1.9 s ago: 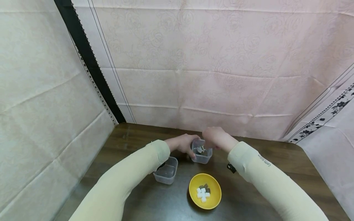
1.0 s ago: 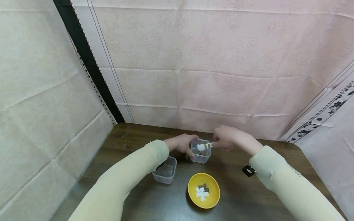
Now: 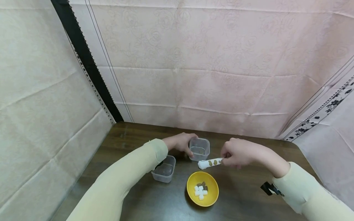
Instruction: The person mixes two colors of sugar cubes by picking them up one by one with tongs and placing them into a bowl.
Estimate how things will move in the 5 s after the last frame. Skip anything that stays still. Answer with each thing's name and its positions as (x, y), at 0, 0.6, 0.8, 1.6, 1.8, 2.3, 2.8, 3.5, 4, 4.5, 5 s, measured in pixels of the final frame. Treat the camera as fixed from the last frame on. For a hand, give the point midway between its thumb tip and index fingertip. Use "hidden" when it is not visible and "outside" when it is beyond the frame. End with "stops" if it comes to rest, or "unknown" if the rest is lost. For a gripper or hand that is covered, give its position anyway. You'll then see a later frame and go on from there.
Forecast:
small white patterned tongs: (212, 163) (214, 177) (215, 179) (214, 180) (214, 178) (217, 164) (214, 144) (208, 141) (206, 144) stops
right hand: (224, 164) (226, 175) (225, 178) (223, 180) (224, 177) (230, 162) (225, 145) (218, 140) (213, 142) stops

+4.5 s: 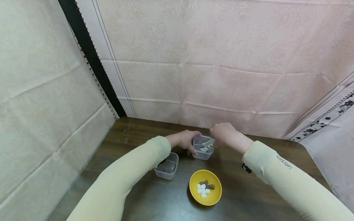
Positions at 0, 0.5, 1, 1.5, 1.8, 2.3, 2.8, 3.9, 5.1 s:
small white patterned tongs: (208, 145) (208, 143) (209, 145) (207, 142) (209, 141) (205, 144) (204, 145) (212, 143) (217, 165)
right hand: (215, 142) (216, 141) (216, 142) (216, 140) (216, 139) (212, 141) (210, 142) (222, 144) (230, 165)

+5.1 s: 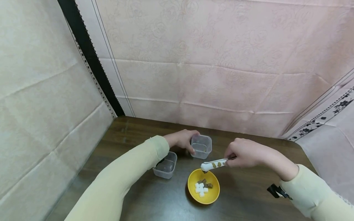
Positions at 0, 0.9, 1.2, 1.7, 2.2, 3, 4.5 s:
small white patterned tongs: (216, 164) (216, 174) (217, 174) (218, 148) (212, 139) (207, 145) (204, 145)
brown sugar cube: (205, 172) hidden hidden (209, 182) stops
right hand: (229, 164) (225, 176) (226, 174) (228, 150) (223, 139) (215, 143) (210, 142)

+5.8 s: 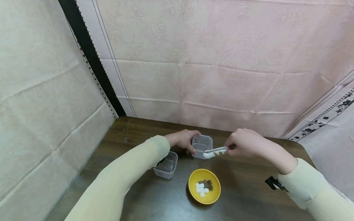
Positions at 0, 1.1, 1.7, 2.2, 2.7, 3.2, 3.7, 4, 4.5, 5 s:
small white patterned tongs: (217, 152) (216, 174) (216, 155) (215, 140) (206, 143) stops
right hand: (228, 153) (224, 175) (227, 156) (225, 142) (213, 143) stops

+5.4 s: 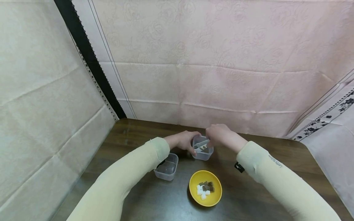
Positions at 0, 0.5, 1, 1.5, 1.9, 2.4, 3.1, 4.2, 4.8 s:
small white patterned tongs: (202, 145) (203, 145) (205, 144) (210, 144) (213, 145) (215, 152) (215, 171) (220, 184) (221, 166)
right hand: (209, 143) (208, 143) (211, 143) (219, 144) (222, 147) (227, 154) (229, 170) (231, 183) (232, 166)

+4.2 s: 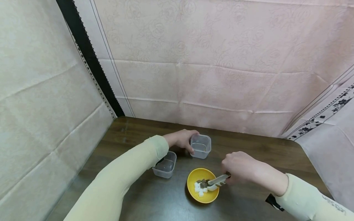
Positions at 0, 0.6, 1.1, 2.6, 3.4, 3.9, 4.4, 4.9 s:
small white patterned tongs: (218, 181) (220, 163) (217, 144) (207, 143) (206, 146) (206, 146) (206, 146) (207, 142)
right hand: (228, 180) (230, 164) (227, 146) (215, 138) (209, 139) (209, 140) (212, 140) (216, 138)

